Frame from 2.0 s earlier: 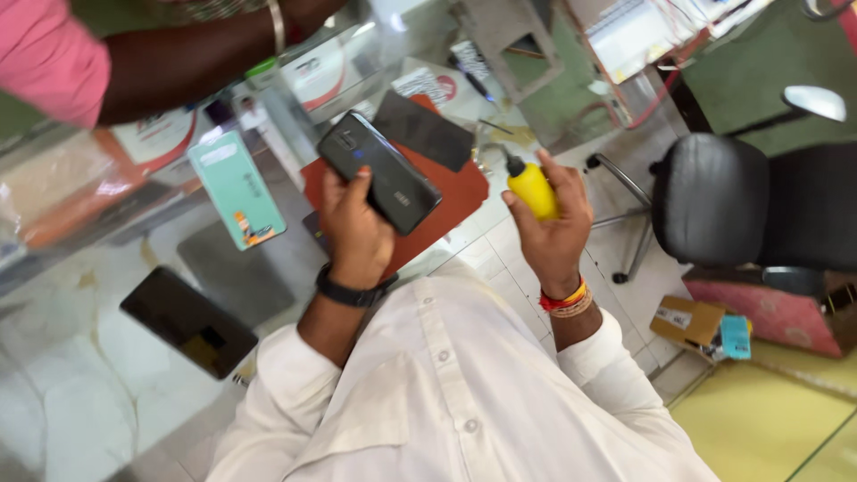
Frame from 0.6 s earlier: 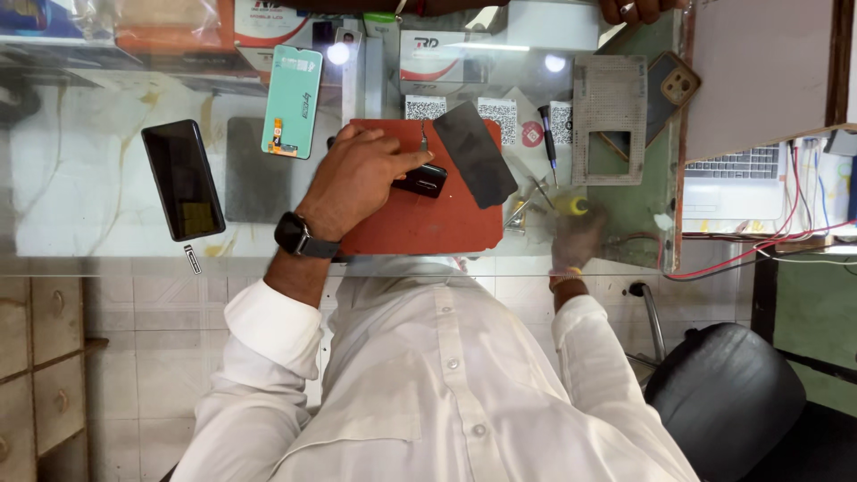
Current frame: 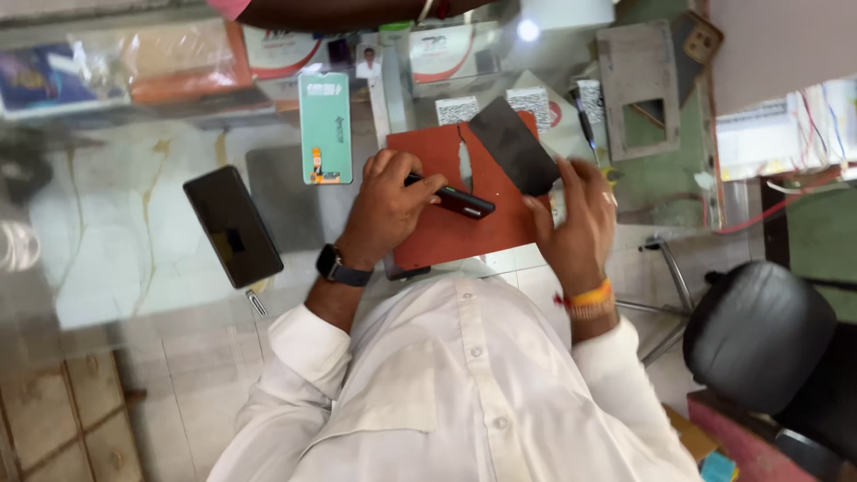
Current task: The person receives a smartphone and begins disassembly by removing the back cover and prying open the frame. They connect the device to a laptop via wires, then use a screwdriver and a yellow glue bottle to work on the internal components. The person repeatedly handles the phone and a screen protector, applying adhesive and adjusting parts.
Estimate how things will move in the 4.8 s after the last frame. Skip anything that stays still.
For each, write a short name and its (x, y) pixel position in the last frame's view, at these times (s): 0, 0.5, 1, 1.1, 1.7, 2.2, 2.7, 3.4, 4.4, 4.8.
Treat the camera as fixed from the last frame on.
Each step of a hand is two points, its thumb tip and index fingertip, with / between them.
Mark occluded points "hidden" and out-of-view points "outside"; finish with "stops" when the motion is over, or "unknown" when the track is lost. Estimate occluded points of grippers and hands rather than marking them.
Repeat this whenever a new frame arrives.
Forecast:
dark smartphone with glossy back cover: (449, 195) (441, 188) (480, 171) (463, 173) (466, 177) (481, 187) (476, 186) (472, 190) (481, 199) (480, 200)
black screen protector card with gold print: (514, 147) (528, 146) (495, 182) (484, 165) (477, 174) (568, 163) (506, 189) (501, 204) (536, 235) (532, 243)
left hand: (436, 198)/(443, 183) (433, 189)/(422, 142) (477, 179)/(469, 142) (475, 179)/(457, 141) (475, 173)/(446, 146) (459, 164)/(451, 162) (462, 171)/(453, 167) (472, 177)/(455, 177) (475, 187)/(459, 187) (479, 190)/(460, 192)
right hand: (530, 200)/(561, 166) (515, 178)/(526, 169) (496, 189)/(506, 173) (490, 200)/(502, 179) (485, 202)/(497, 184) (522, 193)/(528, 184) (499, 193)/(501, 177) (483, 209)/(485, 188) (498, 221)/(505, 203) (489, 216)/(500, 204)

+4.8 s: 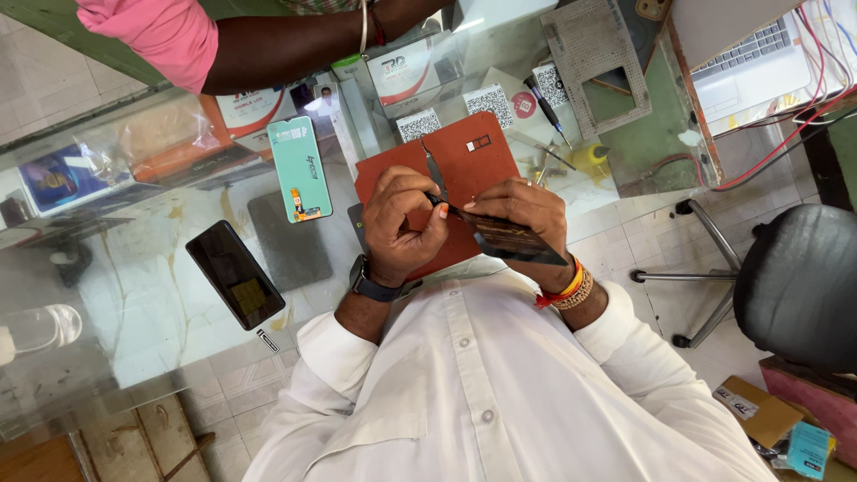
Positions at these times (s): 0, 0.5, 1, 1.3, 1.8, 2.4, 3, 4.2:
dark smartphone with glossy back cover: (447, 208) (441, 208) (447, 207) (462, 212) (457, 223) (458, 223) (478, 203) (462, 198)
black screen protector card with gold print: (514, 238) (487, 239) (474, 242) (499, 226) (530, 275) (543, 277) (567, 235) (541, 203)
left hand: (445, 198)/(426, 204) (444, 200)/(425, 206) (446, 197)/(427, 201) (453, 200)/(435, 207) (455, 226)/(442, 226) (443, 237)/(444, 226) (467, 196)/(469, 186) (481, 186)/(459, 179)
right hand: (464, 221)/(470, 207) (464, 240)/(459, 213) (478, 238)/(474, 221) (481, 231)/(481, 219) (485, 243)/(488, 227) (489, 245)/(490, 229) (504, 202)/(507, 194) (498, 191)/(497, 179)

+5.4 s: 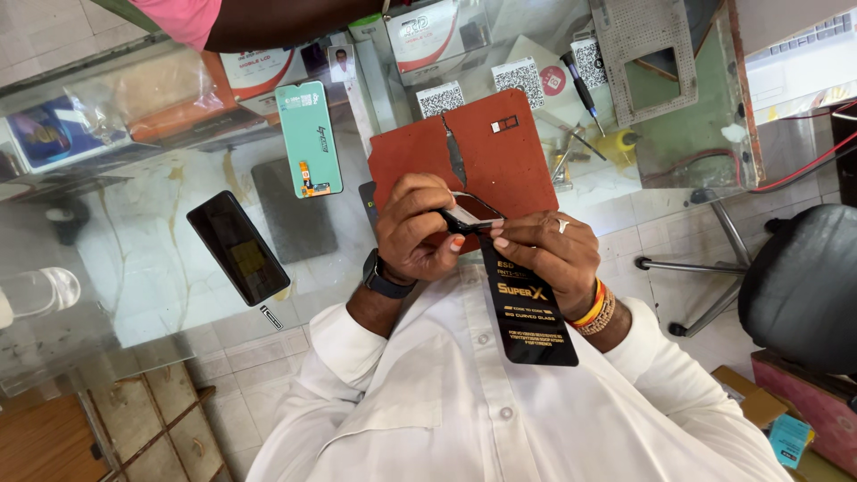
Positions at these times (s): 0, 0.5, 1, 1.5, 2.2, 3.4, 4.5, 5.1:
dark smartphone with glossy back cover: (469, 220) (470, 218) (476, 222) (485, 197) (477, 214) (473, 208) (459, 233) (460, 229)
black screen protector card with gold print: (530, 304) (526, 310) (504, 309) (570, 166) (555, 183) (553, 218) (522, 280) (521, 272)
left hand: (465, 232)/(441, 224) (468, 234)/(446, 225) (473, 237)/(462, 227) (499, 165)/(486, 164) (492, 183)/(479, 184) (473, 202)/(459, 203) (457, 224)/(439, 233) (461, 222)/(441, 224)
right hand: (497, 257)/(501, 241) (495, 257)/(499, 242) (495, 257)/(496, 236) (517, 184)/(520, 175) (506, 204)/(510, 187) (495, 223)/(490, 215) (479, 252)/(481, 235) (484, 247)/(486, 229)

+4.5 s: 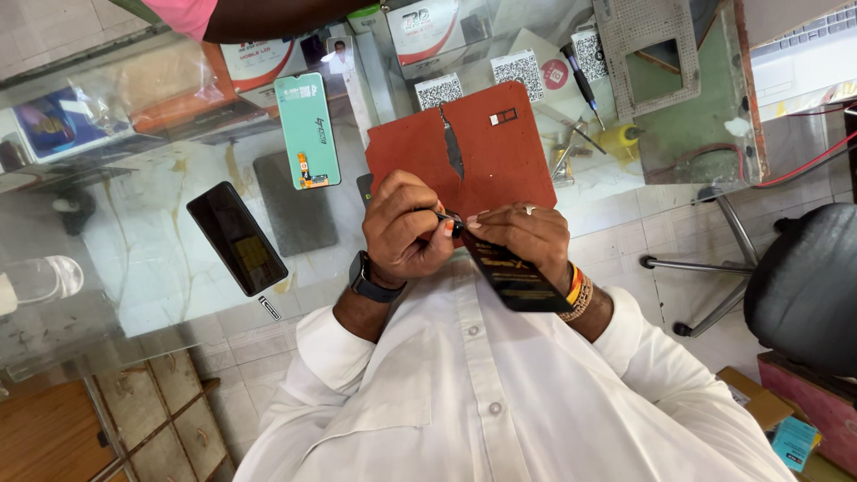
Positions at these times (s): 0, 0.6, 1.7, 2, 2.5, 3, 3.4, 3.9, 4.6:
dark smartphone with glossy back cover: (453, 224) (453, 220) (462, 179) (461, 174) (467, 162) (460, 154) (457, 156) (435, 196) (432, 228)
black screen protector card with gold print: (516, 272) (514, 264) (536, 252) (559, 211) (561, 202) (556, 192) (548, 201) (555, 149) (454, 146)
left hand: (450, 214)/(432, 224) (454, 212)/(434, 214) (486, 207)/(475, 174) (483, 198)/(468, 161) (482, 186)/(473, 140) (479, 175)/(464, 125) (479, 178)/(459, 131) (422, 150)/(404, 128) (411, 179)/(397, 174)
right hand: (473, 244)/(475, 226) (478, 239)/(480, 221) (500, 210)/(500, 197) (504, 184)/(513, 184) (509, 173)/(517, 174) (510, 168)/(517, 167) (506, 174)/(510, 171) (507, 180)/(515, 170) (441, 192)/(444, 178)

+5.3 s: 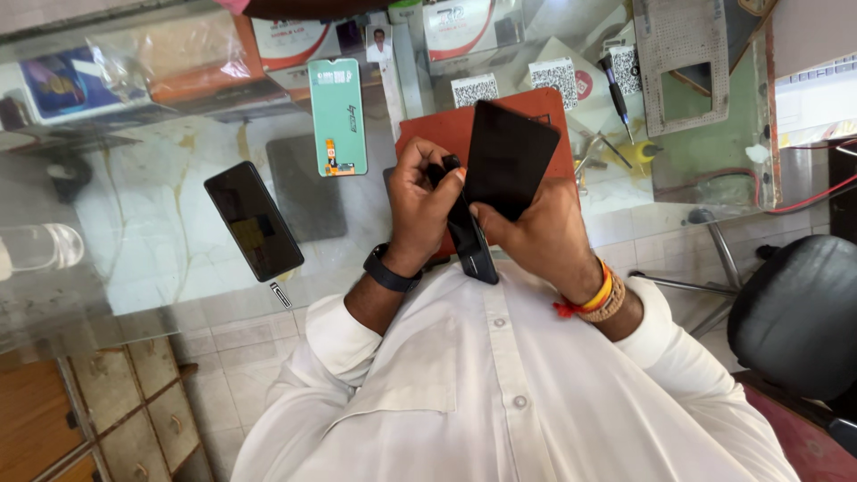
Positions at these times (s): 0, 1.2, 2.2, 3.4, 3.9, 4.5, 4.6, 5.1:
dark smartphone with glossy back cover: (466, 225) (465, 231) (450, 225) (432, 187) (441, 196) (453, 197) (455, 197) (467, 191)
black screen protector card with gold print: (509, 161) (522, 201) (518, 295) (535, 131) stops
left hand: (458, 172)/(441, 169) (463, 185)/(443, 179) (440, 199)/(418, 190) (409, 203)/(398, 187) (433, 208)/(417, 197) (445, 206)/(426, 196) (444, 209)/(423, 198) (471, 196)/(441, 193)
right hand: (477, 211)/(483, 210) (487, 235)/(488, 229) (486, 269)/(478, 243) (647, 205)/(725, 204) (631, 182)/(717, 175) (646, 171)/(694, 163) (658, 181)/(701, 180) (637, 179)/(680, 177)

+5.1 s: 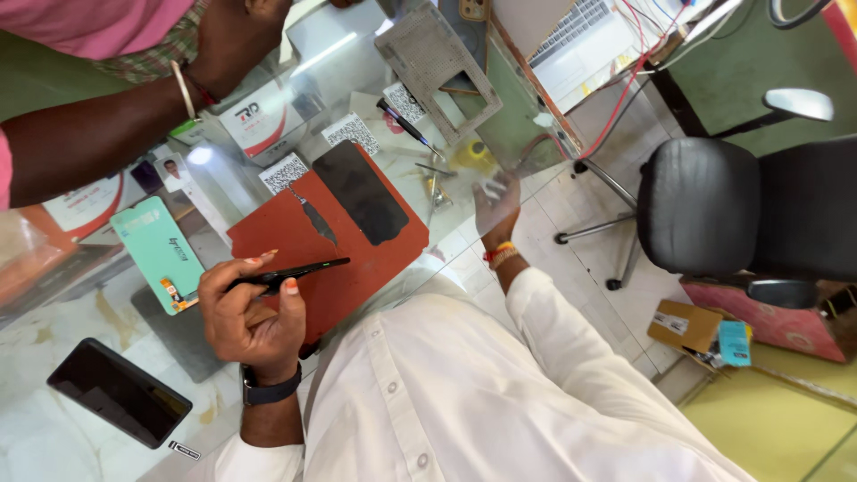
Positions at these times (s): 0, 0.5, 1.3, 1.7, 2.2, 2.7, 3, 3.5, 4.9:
dark smartphone with glossy back cover: (288, 274) (293, 284) (277, 291) (259, 301) (258, 300) (262, 300) (265, 298) (262, 300) (302, 280)
yellow glue bottle: (473, 155) (478, 160) (449, 246) (338, 243) (302, 260) (301, 267) (301, 268) (322, 265) (492, 199)
left hand: (292, 277)/(265, 288) (273, 302)/(268, 302) (253, 305)/(248, 306) (248, 311)/(239, 316) (246, 308)/(234, 315) (248, 309)/(237, 318) (250, 309)/(238, 317) (258, 315)/(238, 319) (312, 289)/(283, 290)
right hand: (472, 178)/(504, 160) (465, 154)/(483, 139) (437, 257)/(437, 230) (334, 259)/(284, 241) (294, 272)/(240, 266) (287, 275)/(238, 271) (288, 281)/(239, 273) (306, 275)/(261, 265) (474, 191)/(496, 177)

